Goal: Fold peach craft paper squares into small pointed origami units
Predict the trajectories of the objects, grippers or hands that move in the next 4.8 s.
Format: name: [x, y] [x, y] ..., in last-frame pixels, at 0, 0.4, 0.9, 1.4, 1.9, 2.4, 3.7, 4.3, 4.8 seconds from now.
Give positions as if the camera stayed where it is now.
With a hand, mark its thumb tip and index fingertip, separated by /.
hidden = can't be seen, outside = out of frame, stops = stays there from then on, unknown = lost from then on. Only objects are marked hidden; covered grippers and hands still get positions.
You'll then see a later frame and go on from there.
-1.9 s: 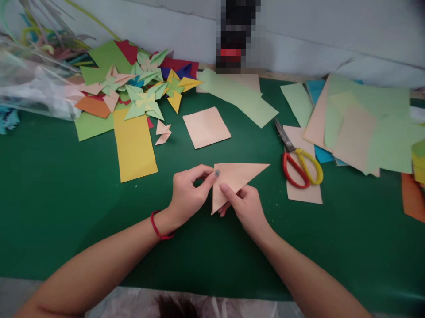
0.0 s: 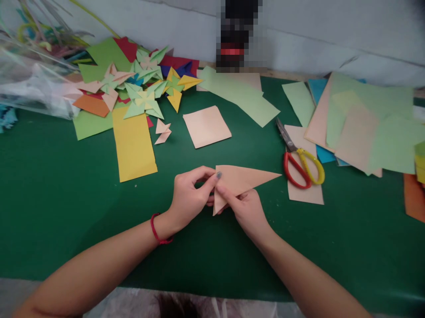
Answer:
folded peach paper triangle: [237, 181] [233, 177] [231, 175] [229, 175] [234, 177] [231, 176] [228, 171] [227, 168] [226, 167]
left hand: [220, 177]/[220, 183] [215, 171]/[216, 176] [215, 170]/[216, 175] [213, 168]/[214, 173] [217, 172]/[217, 177] [214, 170]/[214, 175] [214, 165]/[213, 172] stops
right hand: [218, 187]/[209, 188] [210, 194]/[206, 201] [204, 202]/[203, 203] [205, 204]/[205, 202] [217, 187]/[207, 197] [213, 191]/[203, 194] [209, 196]/[204, 205] [207, 197]/[209, 210] [204, 203]/[211, 212]

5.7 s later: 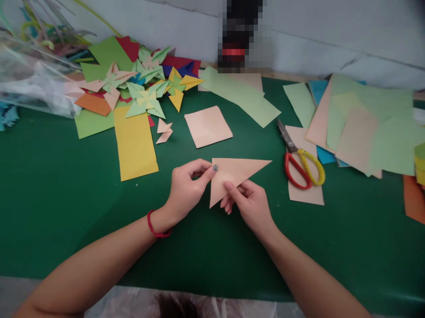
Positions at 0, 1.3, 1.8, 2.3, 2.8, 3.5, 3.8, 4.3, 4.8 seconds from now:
right hand: [225, 183]/[225, 195] [218, 188]/[204, 195] [208, 197]/[205, 207] [215, 190]/[203, 196] [209, 196]/[203, 196] [225, 183]/[217, 203] [218, 189]/[217, 196] [213, 192]/[209, 199] [205, 210]/[209, 201]

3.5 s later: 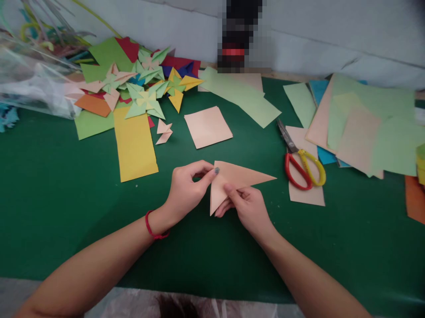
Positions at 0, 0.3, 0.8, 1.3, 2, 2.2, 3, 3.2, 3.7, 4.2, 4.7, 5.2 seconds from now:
folded peach paper triangle: [234, 180] [234, 179] [233, 177] [229, 173] [228, 171] [229, 171] [230, 173] [231, 175] [233, 181] [234, 179] stops
left hand: [216, 171]/[216, 178] [215, 171]/[217, 177] [216, 170]/[216, 177] [213, 166]/[213, 174] [212, 166]/[213, 172] [214, 167]/[213, 174] [214, 169]/[214, 175] [215, 169]/[214, 176] [218, 172]/[218, 180] [217, 168]/[218, 175] [207, 161]/[213, 173] [225, 174]/[220, 180]
right hand: [225, 184]/[218, 204] [218, 190]/[217, 197] [214, 193]/[209, 200] [205, 211]/[209, 202] [210, 204]/[209, 201] [211, 200]/[208, 205] [211, 200]/[209, 209] [216, 196]/[216, 205] [239, 177]/[239, 191] [241, 176]/[240, 190] stops

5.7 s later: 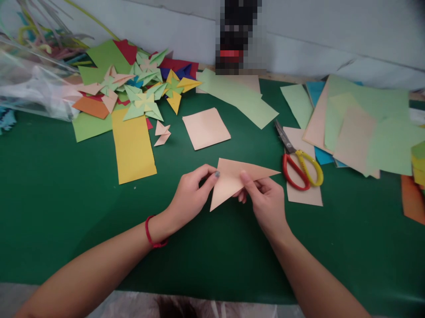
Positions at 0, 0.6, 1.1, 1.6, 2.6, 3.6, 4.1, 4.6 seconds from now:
folded peach paper triangle: [234, 178] [230, 180] [225, 176] [242, 172] [240, 197] [228, 188] [228, 187] [227, 183]
left hand: [218, 174]/[220, 182] [221, 177]/[215, 190] [215, 172]/[209, 185] [235, 201]/[235, 209] [227, 206]/[232, 205] [221, 196]/[225, 188] [220, 193]/[218, 195] [224, 190]/[220, 190]
right hand: [240, 175]/[239, 189] [252, 169]/[247, 175] [257, 167]/[244, 163] [256, 167]/[252, 170] [241, 185]/[236, 173] [239, 178]/[232, 173] [241, 180]/[240, 180] [236, 188]/[238, 192]

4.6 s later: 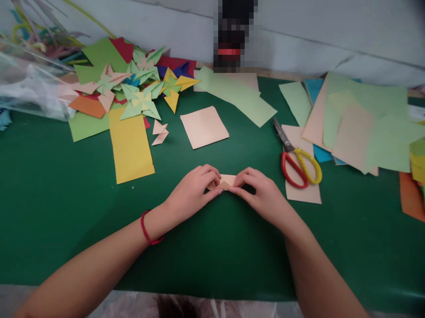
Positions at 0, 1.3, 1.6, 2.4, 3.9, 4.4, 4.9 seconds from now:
left hand: [222, 189]/[218, 188] [218, 181]/[220, 180] [218, 180]/[222, 178] [220, 185]/[222, 177] [210, 185]/[222, 178] stops
right hand: [234, 187]/[236, 191] [230, 182]/[235, 188] [230, 181]/[234, 188] [226, 187]/[232, 185] [232, 189]/[232, 188] [238, 190]/[235, 191] [240, 188]/[235, 188]

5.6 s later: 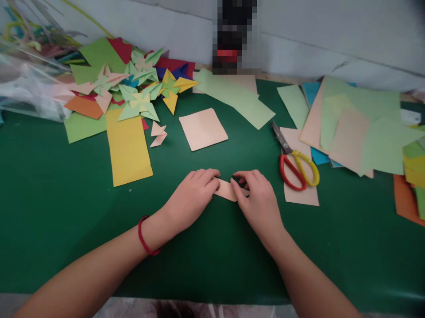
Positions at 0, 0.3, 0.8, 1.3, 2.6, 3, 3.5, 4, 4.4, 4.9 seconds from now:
folded peach paper triangle: [226, 190] [227, 191] [228, 191] [228, 191] [226, 198] [226, 183] [224, 185] [222, 197] [232, 175] [224, 180]
left hand: [211, 188]/[216, 190] [217, 191]/[218, 189] [213, 189]/[219, 187] [217, 190]/[221, 184] [219, 191]/[221, 176] [226, 193]/[219, 168] [214, 179]/[221, 180] [221, 186]/[212, 192] [205, 165]/[205, 170] [218, 196]/[221, 194]
right hand: [235, 182]/[235, 177] [236, 181]/[235, 179] [237, 179]/[229, 186] [239, 177]/[230, 180] [231, 185]/[231, 175] [237, 180]/[249, 152] [238, 179]/[238, 175] [232, 185]/[231, 189] [247, 172]/[247, 175] [238, 177]/[236, 175]

